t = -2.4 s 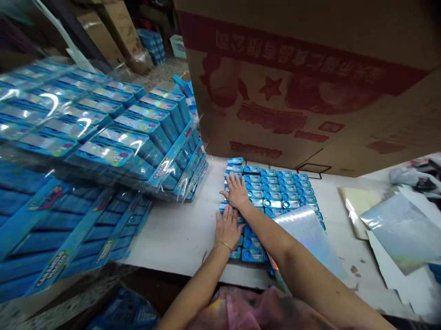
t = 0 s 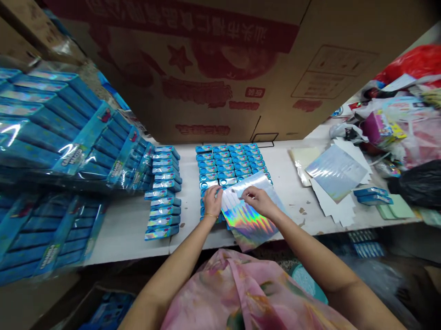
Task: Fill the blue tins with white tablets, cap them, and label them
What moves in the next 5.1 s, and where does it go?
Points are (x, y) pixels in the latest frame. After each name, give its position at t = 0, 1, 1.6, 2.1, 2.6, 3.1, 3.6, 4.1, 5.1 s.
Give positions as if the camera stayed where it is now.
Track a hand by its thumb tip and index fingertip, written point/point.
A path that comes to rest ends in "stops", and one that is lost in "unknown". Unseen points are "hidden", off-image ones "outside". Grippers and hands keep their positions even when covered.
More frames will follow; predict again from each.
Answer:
holographic label sheet: (252, 213) (252, 206) (252, 206) (254, 208) (253, 206) (253, 206) (253, 206) (253, 204) (263, 207)
holographic label strip: (235, 192) (204, 222) (208, 223) stops
holographic label strip: hidden hidden hidden hidden (229, 197) (204, 215) (207, 211) stops
left hand: (223, 190)/(224, 189) (198, 223)/(193, 218) (198, 223)/(202, 215) (230, 192)/(226, 188) (216, 189)/(223, 189) (197, 215)/(193, 209) (200, 211)/(199, 205) (215, 198)/(217, 191) (217, 192)/(219, 190)
right hand: (244, 197)/(243, 200) (213, 219)/(214, 223) (222, 223)/(216, 215) (239, 188)/(234, 183) (238, 194)/(237, 196) (212, 212)/(212, 213) (215, 210)/(215, 207) (236, 198)/(231, 192) (234, 191)/(234, 193)

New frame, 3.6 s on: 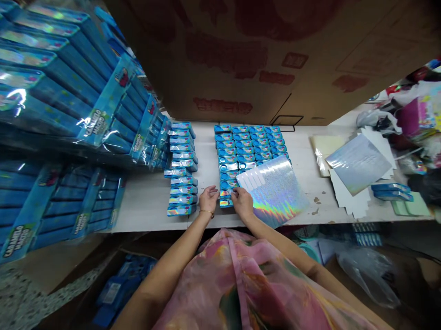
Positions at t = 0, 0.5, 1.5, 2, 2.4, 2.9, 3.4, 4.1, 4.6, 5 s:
holographic label sheet: (274, 192) (274, 190) (281, 194) (281, 194) (281, 194) (281, 194) (278, 196) (281, 197) (287, 194) (287, 194)
holographic label strip: hidden hidden (250, 179) (223, 186) (225, 184) stops
holographic label strip: hidden hidden hidden hidden hidden hidden hidden hidden (248, 180) (225, 177)
left hand: (218, 192)/(216, 187) (236, 181)/(237, 175) (241, 176)/(241, 174) (217, 185)/(213, 180) (218, 184)/(215, 179) (222, 186)/(226, 179) (261, 178)/(257, 173) (261, 178)/(258, 174) (240, 176)/(239, 174) (218, 177)/(213, 172)
right hand: (235, 193)/(234, 190) (257, 183)/(251, 176) (260, 177)/(258, 178) (232, 184)/(230, 185) (234, 183)/(232, 183) (245, 185)/(239, 178) (274, 174)/(268, 170) (281, 178)/(277, 177) (259, 179)/(258, 182) (234, 175)/(232, 177)

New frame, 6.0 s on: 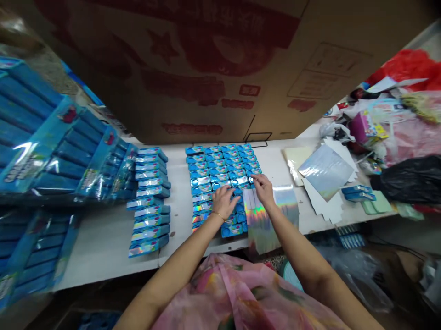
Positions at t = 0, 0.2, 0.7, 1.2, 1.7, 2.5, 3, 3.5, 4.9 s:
holographic label sheet: (271, 217) (273, 219) (277, 222) (265, 212) (253, 217) (246, 216) (247, 205) (247, 205) (247, 209)
holographic label strip: hidden hidden hidden hidden hidden (235, 192) (200, 191) stops
left hand: (236, 197)/(234, 190) (247, 203)/(247, 190) (267, 200)/(259, 190) (248, 198)/(241, 190) (239, 197)/(237, 189) (222, 187)/(224, 183) (196, 194)/(190, 189) unknown
right hand: (255, 179)/(249, 175) (276, 186)/(279, 178) (270, 198)/(269, 189) (258, 186)/(255, 171) (247, 187)/(243, 187) (243, 187)/(242, 190) (210, 188)/(209, 190) (204, 186)/(203, 188) (243, 175)/(242, 178)

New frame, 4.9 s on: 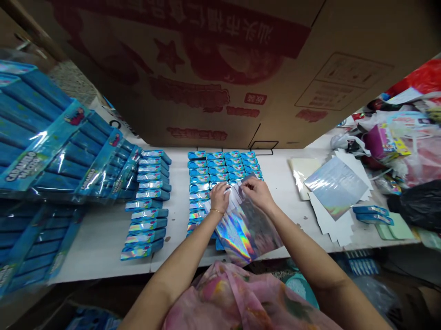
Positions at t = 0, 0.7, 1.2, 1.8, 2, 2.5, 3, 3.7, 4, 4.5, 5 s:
holographic label sheet: (245, 223) (236, 214) (236, 214) (236, 218) (236, 220) (237, 218) (233, 216) (233, 216) (233, 216) (232, 218) (241, 217)
holographic label strip: (236, 186) (199, 188) stops
holographic label strip: hidden hidden hidden hidden hidden (238, 183) (213, 184) (195, 181) stops
left hand: (230, 190)/(231, 187) (193, 187)/(190, 187) (187, 188)/(185, 185) (209, 188)/(210, 182) (227, 191)/(226, 184) (227, 191)/(226, 185) (199, 182)/(203, 181) (185, 180)/(181, 176) (188, 180)/(185, 175) (187, 187)/(190, 179) (231, 192)/(230, 183)
right hand: (243, 187)/(241, 189) (206, 185)/(207, 188) (202, 186)/(203, 188) (235, 179)/(228, 174) (239, 180)/(233, 176) (244, 184)/(243, 186) (220, 181)/(221, 183) (201, 178)/(201, 181) (204, 178)/(204, 179) (224, 177)/(219, 174) (246, 182)/(239, 178)

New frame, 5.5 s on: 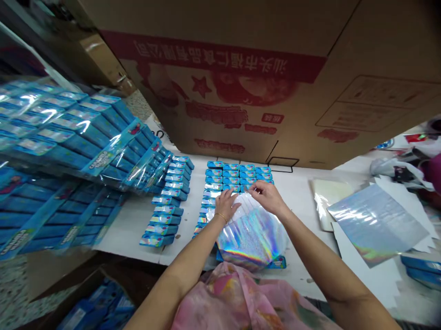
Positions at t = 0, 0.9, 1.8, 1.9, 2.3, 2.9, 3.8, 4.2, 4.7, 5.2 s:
holographic label sheet: (251, 232) (245, 226) (245, 226) (245, 226) (246, 230) (249, 232) (247, 233) (248, 231) (239, 228) (239, 228)
holographic label strip: (246, 192) (209, 186) (211, 182) stops
holographic label strip: hidden hidden hidden hidden hidden hidden hidden (246, 187) (208, 182) (204, 172)
left hand: (239, 202)/(239, 194) (202, 183)/(200, 180) (201, 185)/(205, 179) (201, 187)/(206, 181) (238, 197)/(237, 192) (241, 199)/(242, 194) (241, 200)/(242, 194) (236, 192)/(239, 189) (206, 181)/(206, 178) (200, 171)/(198, 168)
right hand: (251, 191)/(250, 195) (213, 180)/(213, 185) (215, 181)/(214, 177) (215, 183)/(212, 178) (256, 187)/(250, 182) (255, 190)/(251, 188) (258, 194)/(255, 191) (257, 187)/(255, 188) (213, 182)/(218, 185) (211, 170)/(213, 174)

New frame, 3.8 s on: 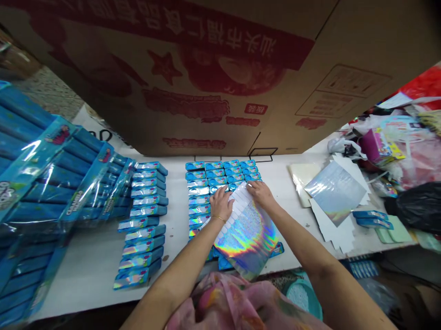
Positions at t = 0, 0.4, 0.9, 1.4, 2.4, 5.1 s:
holographic label sheet: (246, 232) (248, 231) (239, 230) (239, 230) (239, 229) outside
holographic label strip: hidden (241, 188) (196, 190) (186, 178) (194, 174) hidden
left hand: (233, 200)/(233, 193) (229, 194)/(231, 190) (192, 190)/(191, 186) (180, 178)/(176, 173) (184, 202)/(186, 195) outside
right hand: (250, 190)/(246, 188) (254, 186)/(251, 188) (202, 189)/(208, 190) (194, 174)/(196, 178) (244, 181)/(241, 178) unknown

